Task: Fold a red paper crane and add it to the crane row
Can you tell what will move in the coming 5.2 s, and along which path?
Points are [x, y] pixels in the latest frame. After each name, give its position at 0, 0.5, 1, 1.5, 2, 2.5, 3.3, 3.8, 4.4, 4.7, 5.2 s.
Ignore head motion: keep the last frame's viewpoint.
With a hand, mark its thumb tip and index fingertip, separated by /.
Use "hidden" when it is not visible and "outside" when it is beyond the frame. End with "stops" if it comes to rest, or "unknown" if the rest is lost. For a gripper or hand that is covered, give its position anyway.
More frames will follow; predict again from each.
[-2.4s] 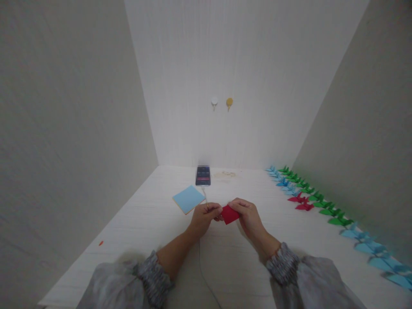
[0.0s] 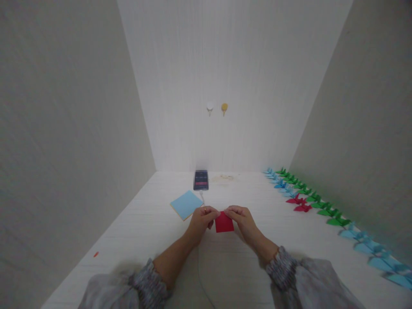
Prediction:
red origami paper: [224, 222] [230, 218] [230, 219] [227, 221] [223, 226] [224, 229] [221, 232] [222, 231] [225, 233] [223, 234] [223, 230]
left hand: [220, 212]/[218, 219] [220, 211]/[222, 212] [222, 211]/[223, 210] [220, 213]/[221, 212] [221, 216]/[222, 216] [220, 218]/[222, 225] [221, 215]/[220, 224] [224, 217]/[223, 223] [226, 217]/[223, 224] [225, 218]/[223, 221] [223, 217]/[221, 219]
right hand: [225, 212]/[225, 217] [229, 208]/[230, 214] [228, 210]/[226, 216] [226, 212]/[227, 218] [227, 216]/[225, 220] [228, 221]/[224, 219] [231, 223]/[222, 223] [226, 217]/[224, 224] [227, 217]/[225, 223] [227, 219]/[225, 225] [230, 214]/[232, 226]

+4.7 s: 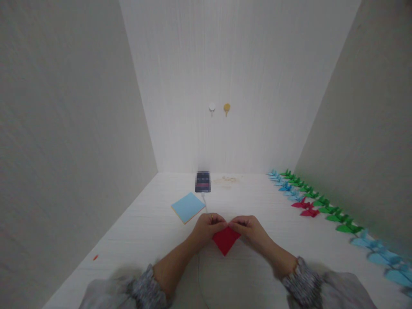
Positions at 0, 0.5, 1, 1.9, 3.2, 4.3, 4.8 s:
red origami paper: [225, 239] [226, 235] [224, 231] [222, 235] [225, 240] [223, 217] [232, 220]
left hand: [227, 224]/[225, 226] [226, 221]/[223, 224] [223, 219]/[222, 222] [226, 223]/[225, 223] [230, 228]/[230, 229] [221, 213]/[218, 215] [224, 213]/[227, 216]
right hand: [230, 224]/[228, 231] [233, 219]/[235, 232] [242, 209]/[244, 219] [236, 224]/[232, 222] [233, 223]/[233, 230] [229, 228]/[223, 223] [236, 212]/[234, 217]

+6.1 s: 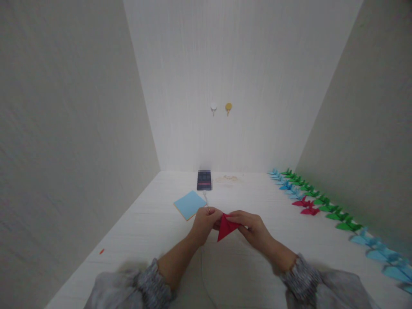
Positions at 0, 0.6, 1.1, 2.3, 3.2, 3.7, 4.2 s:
right hand: [235, 223]/[226, 219] [235, 220]/[228, 220] [230, 217]/[228, 223] [233, 216]/[232, 226] [236, 215]/[236, 223] [237, 213]/[236, 220] [237, 217]/[237, 222]

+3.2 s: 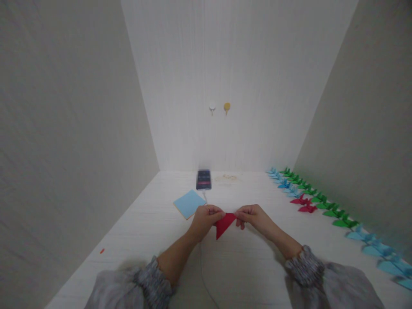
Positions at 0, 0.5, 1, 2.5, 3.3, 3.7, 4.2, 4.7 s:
red origami paper: [224, 224] [225, 224] [226, 225] [229, 213] [227, 215] [228, 213] [232, 219] [231, 222]
left hand: [225, 214]/[224, 216] [225, 213]/[225, 216] [226, 214]/[226, 218] [227, 212]/[223, 208] [227, 210]/[225, 212] [227, 212]/[223, 205] [226, 210]/[228, 215] [227, 213]/[229, 214]
right hand: [235, 213]/[234, 220] [236, 211]/[234, 218] [236, 215]/[236, 220] [229, 216]/[229, 220] [227, 218]/[226, 214] [229, 216]/[225, 212] [233, 220]/[226, 217] [233, 218]/[226, 215]

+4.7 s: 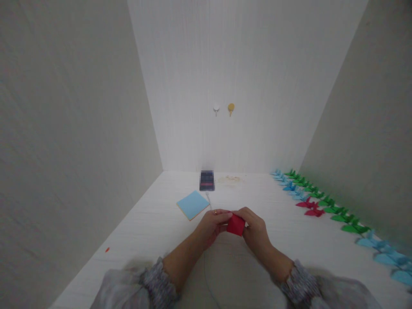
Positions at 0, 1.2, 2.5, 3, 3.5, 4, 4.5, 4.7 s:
red origami paper: [236, 225] [229, 229] [234, 233] [234, 232] [230, 221] [229, 216] [234, 213] [233, 213]
left hand: [231, 216]/[233, 216] [230, 211]/[226, 220] [235, 220]/[234, 224] [235, 221]/[234, 224] [230, 212]/[230, 214] [223, 207]/[224, 211] [230, 216]/[228, 209] [234, 224]/[232, 211]
right hand: [238, 221]/[231, 217] [236, 226]/[224, 222] [234, 216]/[234, 221] [235, 214]/[235, 219] [231, 219]/[234, 221] [232, 221]/[233, 222] [240, 212]/[239, 207] [240, 212]/[237, 208]

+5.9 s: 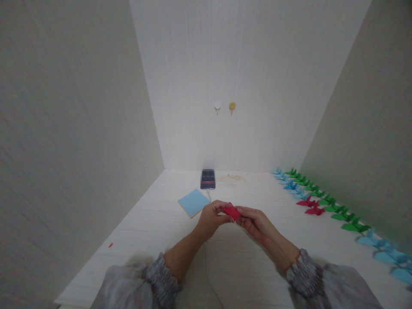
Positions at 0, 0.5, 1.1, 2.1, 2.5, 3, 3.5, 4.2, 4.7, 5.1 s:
left hand: [235, 220]/[231, 207] [235, 222]/[232, 208] [234, 220]/[231, 216] [229, 211]/[224, 212] [228, 209]/[223, 211] [228, 207]/[222, 210] [232, 213]/[226, 213] [231, 211]/[220, 203] [231, 212]/[222, 204] [227, 208]/[225, 203]
right hand: [238, 209]/[234, 209] [238, 209]/[233, 208] [238, 212]/[236, 209] [238, 214]/[238, 215] [238, 212]/[239, 214] [236, 213]/[243, 211] [231, 213]/[232, 212] [233, 216]/[232, 217] [232, 214]/[231, 215] [236, 217]/[233, 207]

